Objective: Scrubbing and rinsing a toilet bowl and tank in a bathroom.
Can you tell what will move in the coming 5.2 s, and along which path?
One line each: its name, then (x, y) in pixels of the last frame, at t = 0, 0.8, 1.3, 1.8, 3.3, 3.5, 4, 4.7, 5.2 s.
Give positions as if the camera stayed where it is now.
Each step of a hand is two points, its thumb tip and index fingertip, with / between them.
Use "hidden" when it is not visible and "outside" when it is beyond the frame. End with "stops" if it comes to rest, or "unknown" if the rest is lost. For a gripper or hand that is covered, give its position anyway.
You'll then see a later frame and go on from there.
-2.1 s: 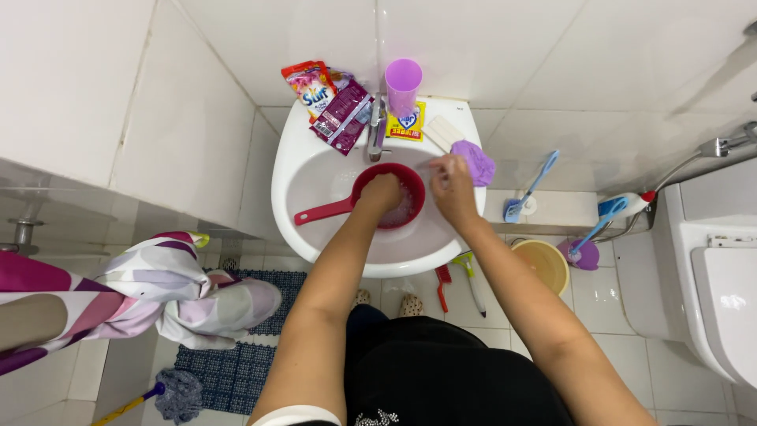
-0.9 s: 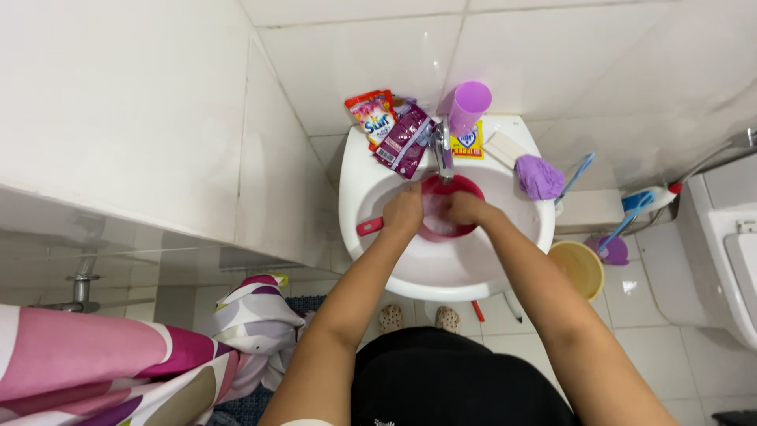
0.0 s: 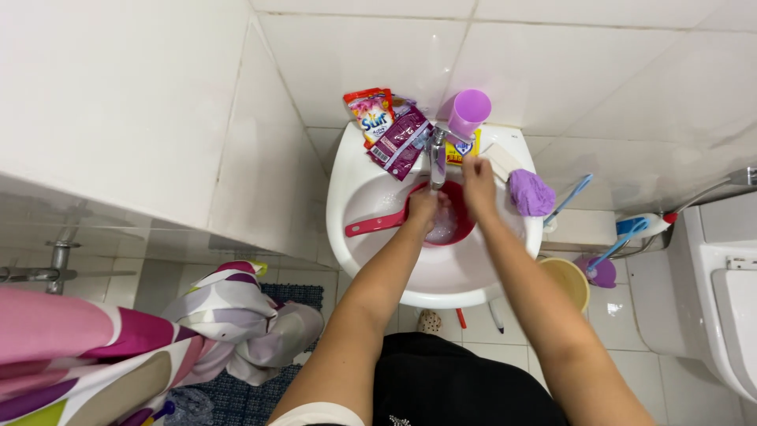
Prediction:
red plastic water dipper: (440, 213) (440, 213) (440, 213) (417, 217) (432, 233) (432, 227) (453, 229) stops
white soap bar: (502, 161) (502, 161) (502, 161) (502, 161) (502, 161) (481, 160) (499, 144) hidden hidden
chrome sink faucet lever: (438, 144) (438, 144) (438, 144) (421, 141) (436, 143) stops
left hand: (435, 183)/(442, 192) (452, 216)/(451, 216) (429, 189)/(432, 193) (395, 214)/(383, 209) (410, 230)/(399, 232) (408, 226)/(396, 226) (435, 222)/(424, 219) (424, 205)/(427, 196) (429, 208)/(437, 194)
right hand: (468, 156)/(467, 164) (427, 195)/(425, 193) (441, 179)/(447, 175) (430, 148)/(432, 154) (476, 191)/(476, 185) (491, 166)/(497, 144) (480, 163)/(499, 124) (412, 229)/(409, 214) (428, 224)/(428, 222)

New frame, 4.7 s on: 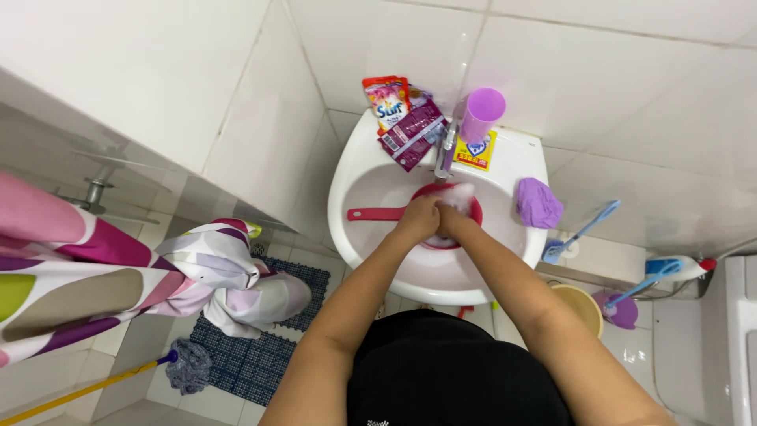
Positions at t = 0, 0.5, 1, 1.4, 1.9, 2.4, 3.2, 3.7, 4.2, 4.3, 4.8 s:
red plastic water dipper: (446, 215) (446, 215) (446, 215) (446, 215) (446, 215) (446, 215) (446, 215) (446, 215) (405, 195) (408, 198) (411, 210)
white soap bar: hidden hidden hidden (498, 203) (498, 143) stops
left hand: (435, 207)/(440, 199) (441, 211)/(451, 198) (454, 215)/(460, 206) (457, 243)/(453, 226) (435, 215)/(446, 208) (435, 212)/(433, 211) (421, 215)/(423, 203) (435, 202)/(430, 198) (402, 202)/(395, 185) (402, 212)/(388, 210) (400, 218)/(389, 223)
right hand: (426, 232)/(425, 218) (443, 229)/(443, 228) (457, 233)/(459, 231) (492, 207)/(502, 186) (479, 191)/(481, 186) (433, 229)/(435, 227) (406, 188)/(399, 191) (436, 189)/(433, 192) (416, 226)/(419, 225) (413, 228)/(417, 226) (427, 218)/(434, 214)

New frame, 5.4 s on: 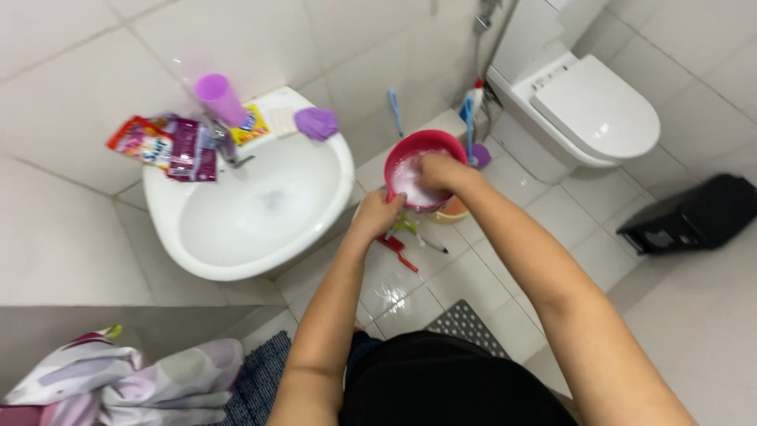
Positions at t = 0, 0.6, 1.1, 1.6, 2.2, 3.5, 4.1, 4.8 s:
red plastic water dipper: (425, 172) (590, 171) (608, 102) (636, 81) (658, 68) (593, 83) (625, 75) (581, 69)
left hand: (404, 196)/(399, 210) (557, 198)/(550, 210) (590, 142)/(576, 147) (614, 109)/(605, 121) (643, 97)/(637, 104) (582, 78)/(579, 78) (603, 67)/(600, 70) (559, 68)/(556, 72)
right hand: (417, 184)/(416, 174) (586, 181)/(583, 175) (599, 136)/(593, 141) (602, 121)/(594, 127) (623, 117)/(619, 118) (584, 119)/(587, 124) (617, 111)/(620, 115) (577, 104)/(579, 107)

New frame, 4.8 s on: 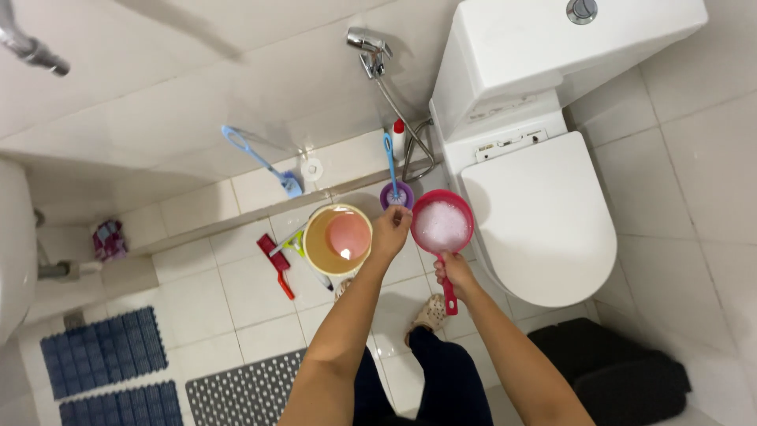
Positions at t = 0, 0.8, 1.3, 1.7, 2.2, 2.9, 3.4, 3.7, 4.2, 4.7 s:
red plastic water dipper: (442, 224) (422, 204) (424, 221) (438, 242) (441, 257) (390, 240) (320, 218) (322, 222) (326, 239) (346, 265)
blue toilet brush with round white head: (392, 169) (392, 188) (375, 203) (394, 213) (376, 219) (384, 237) (367, 221) stops
light blue flat-headed scrub brush with loop handle: (263, 162) (263, 162) (263, 162) (263, 162) (263, 162) (263, 162) (263, 162) (270, 187) (291, 232) (313, 255)
left hand: (408, 213)/(407, 214) (390, 167)/(387, 164) (355, 210)/(353, 213) (325, 248)/(333, 259) (330, 260)/(334, 260) (351, 234)/(360, 236) (210, 171)/(235, 165) (229, 169)/(250, 170) (283, 269)/(270, 253) (305, 308)/(305, 301)
right hand: (441, 251)/(441, 258) (417, 220)/(415, 225) (416, 241)/(414, 247) (423, 261)/(418, 268) (429, 278)/(422, 286) (389, 267)/(386, 274) (325, 246)/(320, 252) (325, 245)/(321, 253) (331, 264)/(328, 272) (353, 290)/(352, 300)

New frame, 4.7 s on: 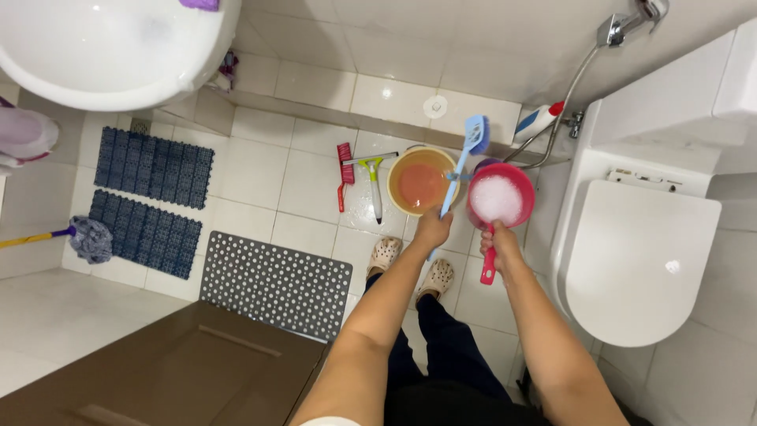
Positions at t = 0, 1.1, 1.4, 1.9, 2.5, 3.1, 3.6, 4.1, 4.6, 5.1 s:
red plastic water dipper: (500, 199) (509, 207) (537, 203) (565, 247) (651, 254) (698, 233) (722, 230) (726, 228) outside (733, 234)
light blue flat-headed scrub brush with loop handle: (457, 178) (464, 177) (480, 158) (512, 195) (585, 211) (609, 187) (600, 176) (606, 173) (644, 192) (639, 191)
left hand: (449, 213)/(446, 209) (438, 218)/(440, 196) (446, 193)/(453, 180) (467, 221)/(467, 218) (567, 232)/(558, 228) (601, 195)/(602, 190) (594, 172)/(597, 170) (588, 170)/(594, 166) (626, 199)/(633, 194) (627, 198)/(630, 192)
right hand: (492, 222)/(487, 229) (500, 226)/(496, 233) (521, 221)/(514, 230) (546, 259)/(539, 265) (627, 266)/(618, 272) (669, 242)/(665, 245) (692, 225)/(683, 228) (696, 228)/(692, 227) (733, 234)/(724, 235) (706, 238)/(702, 242)

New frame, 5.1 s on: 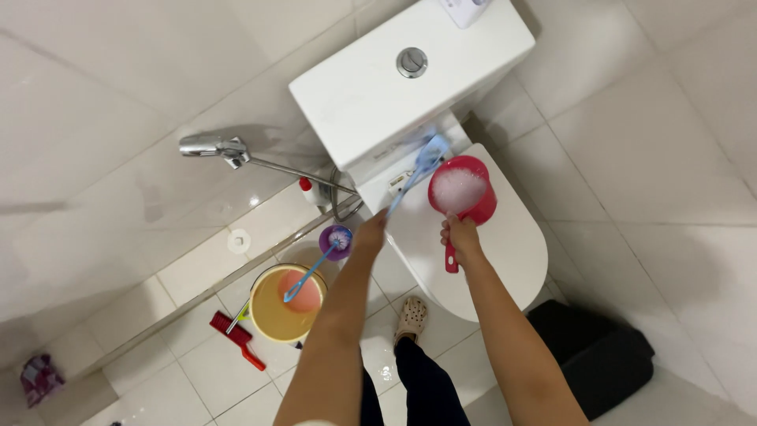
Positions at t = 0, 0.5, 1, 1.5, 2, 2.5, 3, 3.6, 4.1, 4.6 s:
red plastic water dipper: (461, 193) (429, 229) (411, 259) (420, 307) (470, 329) (485, 294) (499, 275) (540, 262) (553, 265) (553, 305)
light blue flat-headed scrub brush with loop handle: (407, 186) (396, 207) (357, 250) (362, 290) (418, 318) (420, 305) (424, 244) (463, 192) (506, 221) (477, 257)
left hand: (384, 218)/(386, 209) (378, 241)/(379, 231) (344, 293)/(345, 281) (351, 335)/(351, 319) (394, 345)/(395, 330) (396, 343)/(395, 327) (411, 286)/(409, 271) (450, 232)/(447, 217) (480, 239)/(472, 237) (458, 290)/(455, 278)
right hand: (448, 212)/(449, 216) (421, 249)/(421, 255) (402, 282)/(399, 289) (410, 326)/(409, 333) (455, 343)/(453, 349) (466, 314)/(468, 317) (486, 295)/(485, 300) (526, 279)/(524, 285) (537, 283)/(536, 288) (531, 314)/(529, 322)

